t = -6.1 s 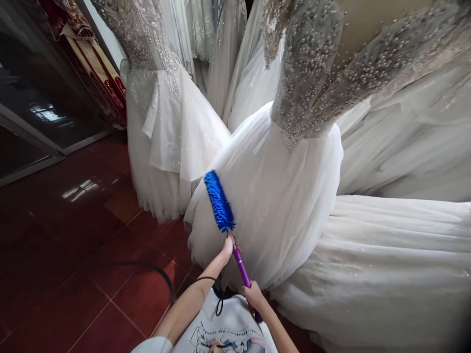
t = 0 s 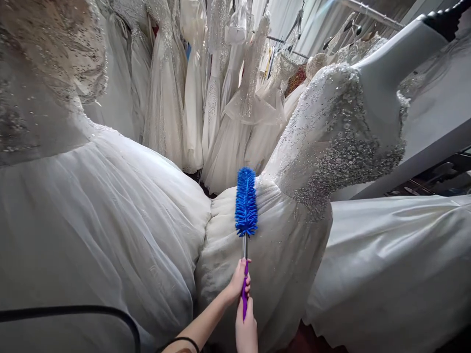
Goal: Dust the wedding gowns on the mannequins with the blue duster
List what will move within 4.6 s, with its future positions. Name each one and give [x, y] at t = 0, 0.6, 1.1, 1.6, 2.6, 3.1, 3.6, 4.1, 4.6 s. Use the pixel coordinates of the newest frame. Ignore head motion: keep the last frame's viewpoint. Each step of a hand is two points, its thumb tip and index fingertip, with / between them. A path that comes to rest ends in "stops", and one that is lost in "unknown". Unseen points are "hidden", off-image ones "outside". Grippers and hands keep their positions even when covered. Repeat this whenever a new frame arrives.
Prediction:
blue fluffy duster with purple handle: [245, 241] [220, 266] [232, 278] [217, 322] [263, 348] [283, 308] [302, 284] [316, 327] [301, 296]
left hand: [243, 258]/[250, 263] [224, 279]/[229, 288] [234, 295]/[241, 304] outside outside unknown
right hand: [240, 298]/[239, 294] [229, 318]/[223, 316] [237, 342]/[234, 333] outside outside outside [366, 351]/[353, 337] outside [352, 344]/[343, 341]

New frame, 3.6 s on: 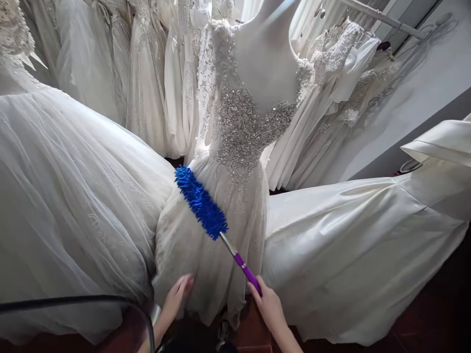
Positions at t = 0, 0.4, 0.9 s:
blue fluffy duster with purple handle: [220, 233] [218, 265] [218, 244]
left hand: [191, 273]/[194, 271] [225, 258]/[226, 267] unknown
right hand: [252, 283]/[253, 278] [255, 310]/[254, 315] [248, 281]/[248, 283]

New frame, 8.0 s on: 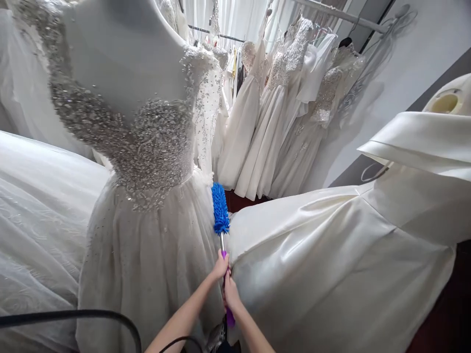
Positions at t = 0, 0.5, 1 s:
blue fluffy duster with purple handle: [222, 243] [242, 222] [232, 233]
left hand: [228, 252]/[225, 250] [247, 227]/[247, 233] [236, 237]/[236, 242]

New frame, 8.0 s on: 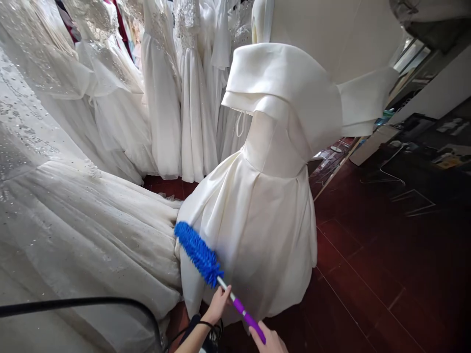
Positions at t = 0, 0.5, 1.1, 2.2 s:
blue fluffy duster with purple handle: [219, 280] [245, 260] [252, 308] [260, 306]
left hand: [234, 286]/[230, 294] [261, 278]/[260, 277] [269, 307]/[265, 317] unknown
right hand: [254, 327]/[253, 328] [270, 335]/[273, 327] [301, 342]/[303, 344] [306, 324]/[308, 327]

